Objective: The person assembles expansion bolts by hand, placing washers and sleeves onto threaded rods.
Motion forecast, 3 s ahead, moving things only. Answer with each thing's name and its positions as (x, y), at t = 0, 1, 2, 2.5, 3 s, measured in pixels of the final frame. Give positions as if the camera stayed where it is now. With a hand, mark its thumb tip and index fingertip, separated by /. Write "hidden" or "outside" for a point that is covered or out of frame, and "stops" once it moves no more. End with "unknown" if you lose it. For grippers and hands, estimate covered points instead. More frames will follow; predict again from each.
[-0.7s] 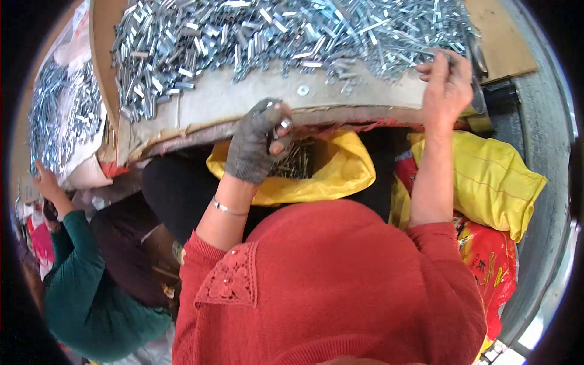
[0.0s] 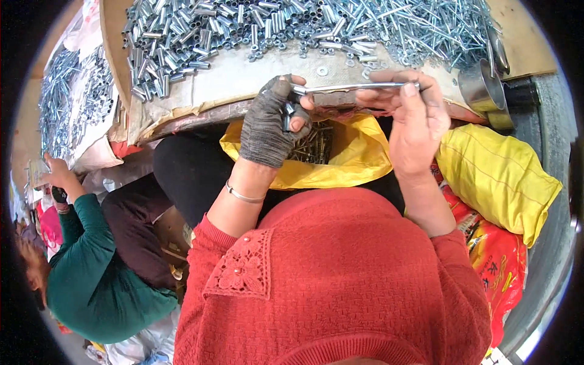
long threaded metal rod: (360, 87) (297, 72) (298, 76) (327, 93) (338, 88)
handful of metal sleeves: (290, 109) (306, 129) (305, 133) hidden hidden
small metal washer: hidden hidden hidden (382, 72) (360, 73)
left hand: (277, 80)/(298, 81) (319, 109)/(314, 121) (320, 113)/(314, 127) (314, 122)/(305, 115) (309, 114)/(304, 106)
right hand: (410, 85)/(394, 77) (408, 62)/(402, 55) (393, 59)/(396, 59) (381, 74)/(385, 74) (367, 60)/(352, 68)

